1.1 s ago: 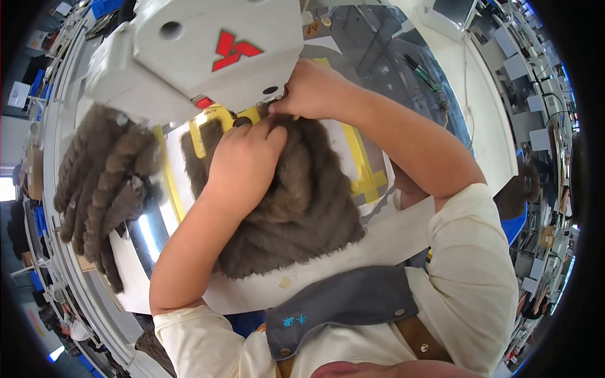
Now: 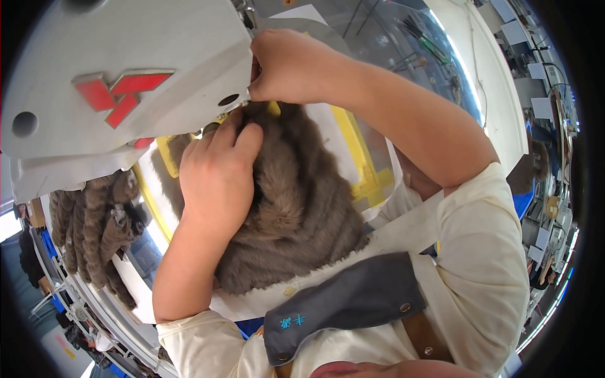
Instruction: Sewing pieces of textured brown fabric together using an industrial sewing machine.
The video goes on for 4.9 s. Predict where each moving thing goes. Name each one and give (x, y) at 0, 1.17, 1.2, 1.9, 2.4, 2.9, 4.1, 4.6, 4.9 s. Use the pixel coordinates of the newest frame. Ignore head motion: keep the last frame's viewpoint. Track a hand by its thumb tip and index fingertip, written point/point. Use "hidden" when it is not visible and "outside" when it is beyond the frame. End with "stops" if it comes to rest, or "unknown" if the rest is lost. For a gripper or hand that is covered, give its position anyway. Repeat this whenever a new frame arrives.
brown fur panel with strap: (279, 203) (278, 204) (279, 204) (281, 204) (281, 208) (268, 201) (261, 202) stops
left hand: (242, 146)/(245, 140) (245, 147)/(248, 134) (244, 147)/(248, 135) (243, 147)/(246, 136) (265, 178)/(265, 143) (268, 171)/(270, 129) (237, 148)/(237, 129) (232, 153)/(233, 139) (233, 164)/(236, 143)
right hand: (260, 92)/(266, 80) (293, 111)/(275, 113) (293, 111)/(276, 114) (290, 104)/(270, 107) (284, 97)/(267, 101) (287, 87)/(276, 87) (283, 103)/(259, 102) (281, 113)/(258, 115) (285, 126)/(262, 125)

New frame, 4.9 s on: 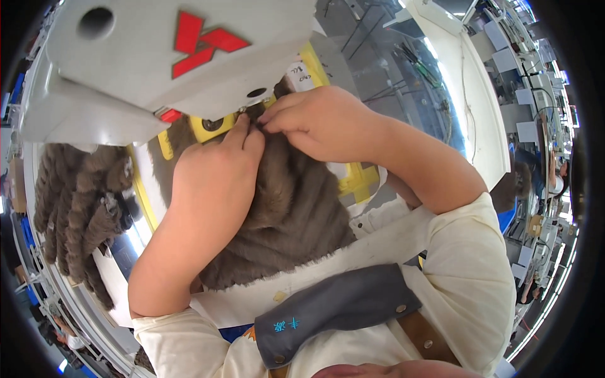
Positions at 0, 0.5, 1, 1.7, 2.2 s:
brown fur panel with strap: (265, 198) (279, 204) (267, 207) (306, 189) (320, 211)
left hand: (240, 160)/(246, 140) (248, 187)/(260, 146) (242, 196)/(250, 146) (302, 211)/(282, 194) (306, 235)/(278, 229)
right hand: (293, 130)/(271, 127) (296, 147)/(284, 144) (292, 149)/(275, 143) (349, 143)/(346, 108) (358, 170)/(356, 147)

